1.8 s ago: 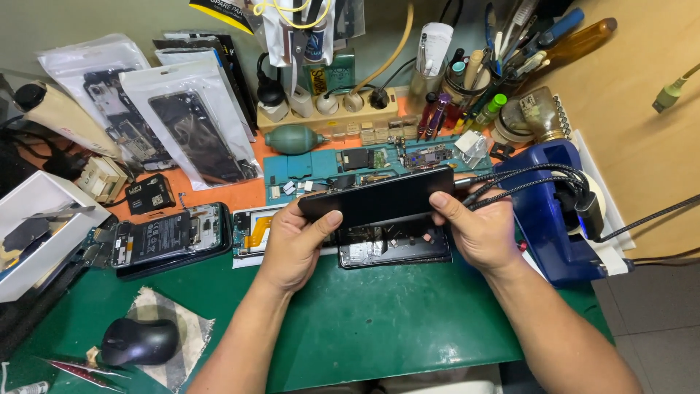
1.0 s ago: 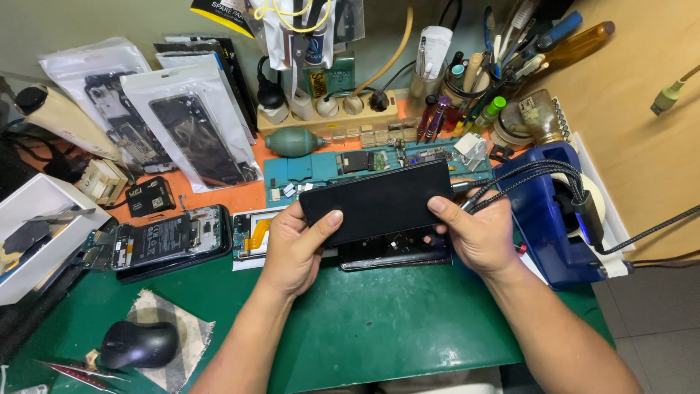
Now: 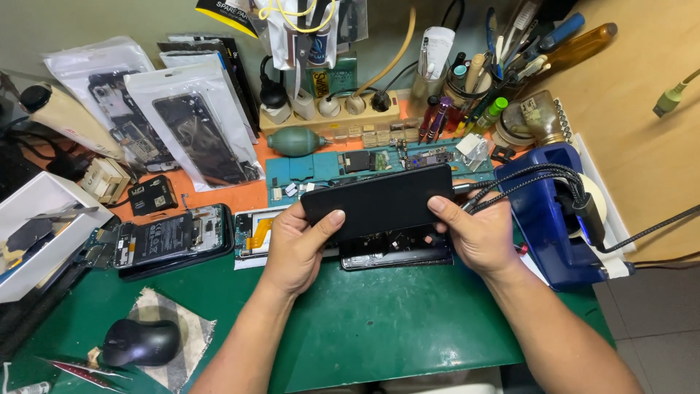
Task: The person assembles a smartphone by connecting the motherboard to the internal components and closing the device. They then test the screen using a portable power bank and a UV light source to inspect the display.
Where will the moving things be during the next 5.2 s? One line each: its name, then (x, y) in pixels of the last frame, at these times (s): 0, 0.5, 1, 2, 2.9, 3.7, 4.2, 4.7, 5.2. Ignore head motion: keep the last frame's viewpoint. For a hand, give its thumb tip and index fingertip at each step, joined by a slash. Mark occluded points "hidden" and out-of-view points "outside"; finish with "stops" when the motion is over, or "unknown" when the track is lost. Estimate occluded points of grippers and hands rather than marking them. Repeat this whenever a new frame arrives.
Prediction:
black smartphone: (377, 204) (378, 206) (379, 206) (378, 206) (382, 208) (383, 208) (382, 208) (385, 212) (386, 215)
black braided multi-head charging cable: (587, 212) (590, 216) (592, 217) (589, 215) (589, 211) (588, 211) (590, 214) (592, 217) (593, 226)
right hand: (426, 201)/(432, 197) (423, 203)/(432, 197) (423, 205)/(430, 203) (426, 203)/(433, 203) (478, 182)/(437, 202) (472, 186)/(437, 197) (471, 185)/(439, 198) (466, 184)/(440, 203) (468, 191)/(447, 204)

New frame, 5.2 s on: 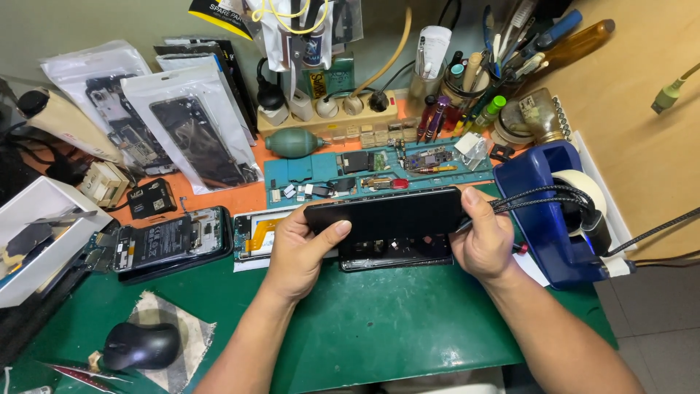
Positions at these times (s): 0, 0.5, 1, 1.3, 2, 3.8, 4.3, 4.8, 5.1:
black smartphone: (384, 216) (383, 216) (376, 208) (351, 201) (306, 216) hidden hidden hidden hidden
black braided multi-head charging cable: (591, 224) (590, 224) (578, 216) (534, 263) (400, 341) hidden hidden hidden hidden
left hand: (340, 227)/(335, 210) (343, 228)/(336, 210) (329, 224)/(319, 173) (353, 234)/(356, 214) (283, 221)/(284, 249) (355, 209)/(368, 218) unknown
right hand: (465, 191)/(445, 204) (467, 191)/(442, 204) (440, 202)/(432, 209) (409, 216)/(384, 211) (347, 351)/(324, 304) unknown

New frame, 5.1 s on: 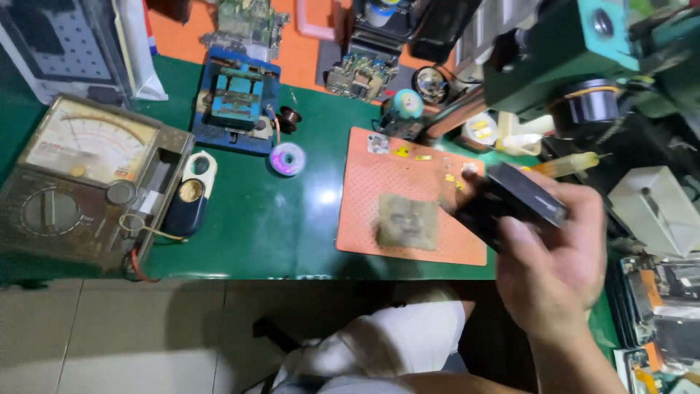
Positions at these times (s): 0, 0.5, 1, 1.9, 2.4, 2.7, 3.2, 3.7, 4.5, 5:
small black box-shaped UV lamp: (510, 206) outside outside outside outside outside outside outside outside outside
left hand: (564, 336)/(584, 322) outside outside outside outside outside outside outside outside outside
right hand: (514, 227)/(540, 200) outside outside outside unknown

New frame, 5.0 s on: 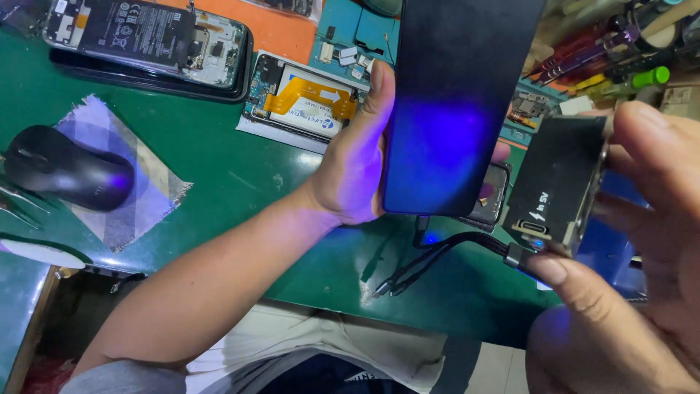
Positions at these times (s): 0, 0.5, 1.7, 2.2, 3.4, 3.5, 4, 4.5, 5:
black smartphone: (455, 98) (448, 101) (469, 100) (477, 99) (468, 99) (470, 99) (458, 106) (457, 97) (466, 96)
black braided multi-head charging cable: (514, 255) (481, 236) (512, 253) (526, 253) (535, 256) (531, 253) (500, 255) (525, 264) (508, 246)
small black box-shaped UV lamp: (585, 165) (538, 218) (599, 166) (660, 149) (645, 177) (614, 193) (578, 226) (616, 219) (552, 202)
left hand: (381, 70)/(499, 110) (370, 70)/(491, 95) (378, 84)/(489, 95) (385, 92)/(489, 94) (383, 85)/(488, 92) (387, 87)/(489, 91) (374, 77)/(494, 100) (371, 77)/(481, 90) (378, 84)/(483, 86)

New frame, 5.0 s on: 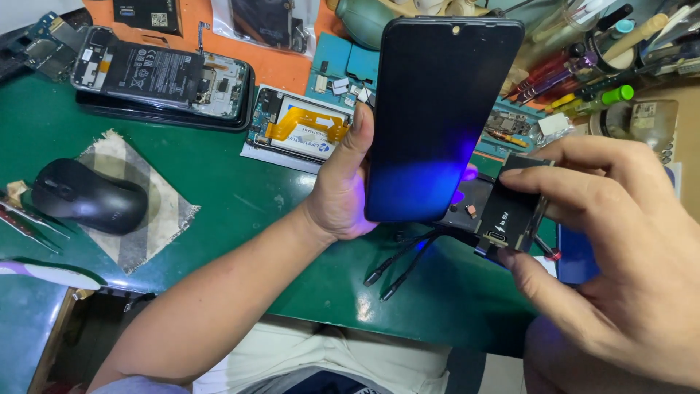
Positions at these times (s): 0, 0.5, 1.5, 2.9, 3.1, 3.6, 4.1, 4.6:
black smartphone: (437, 118) (436, 117) (433, 123) (416, 120) (418, 118) (426, 120) (434, 126) (436, 126)
black braided multi-head charging cable: (483, 247) (478, 251) (507, 261) (516, 279) (505, 267) (476, 245) (493, 255) (477, 244)
small black box-shaped UV lamp: (514, 206) (497, 177) (536, 179) (559, 239) (551, 242) (521, 224) (518, 188) (509, 207)
left hand: (361, 111)/(454, 109) (361, 102)/(426, 91) (381, 111)/(462, 115) (333, 99)/(452, 107) (336, 98)/(454, 107) (345, 107)/(458, 117) (354, 117)/(467, 129) (355, 116)/(466, 127)
right hand: (511, 252)/(520, 172) (489, 228)/(516, 143) (522, 234)/(551, 139) (547, 292)/(559, 203) (541, 296)/(548, 207) (507, 269)/(528, 192) (504, 240)/(535, 150) (492, 253)/(517, 165)

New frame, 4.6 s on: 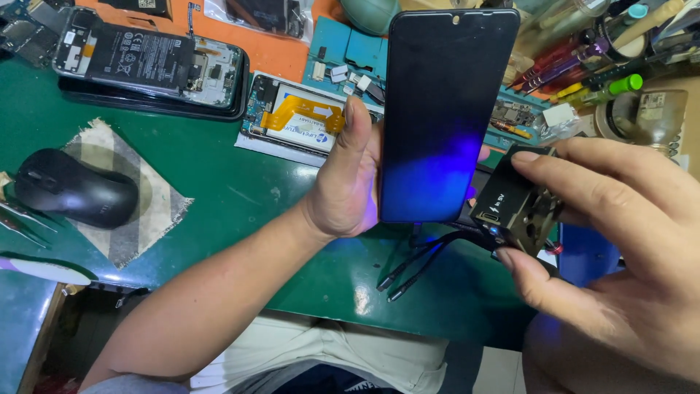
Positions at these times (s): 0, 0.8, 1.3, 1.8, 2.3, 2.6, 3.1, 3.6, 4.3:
black smartphone: (442, 115) (445, 123) (451, 130) (453, 134) (451, 133) (454, 131) (450, 132) (419, 105) (407, 134)
black braided multi-head charging cable: (483, 241) (492, 248) (510, 257) (514, 256) (512, 254) (511, 254) (514, 258) (463, 242) (508, 284)
small black box-shaped UV lamp: (518, 201) (520, 186) (550, 149) (607, 128) (534, 139) (569, 131) (636, 119) (511, 218) (524, 216)
left hand: (356, 104)/(473, 117) (379, 99)/(452, 78) (385, 107)/(468, 104) (387, 132)/(413, 103) (392, 136)/(415, 107) (390, 140)/(409, 109) (394, 114)/(478, 119) (355, 81)/(458, 97) (375, 107)/(426, 113)
right hand: (500, 250)/(528, 158) (507, 244)/(545, 144) (520, 229)/(593, 110) (543, 199)/(674, 94) (511, 205)/(577, 101) (528, 207)/(622, 101) (565, 184)/outside (515, 276)/(528, 178) (522, 263)/(540, 181)

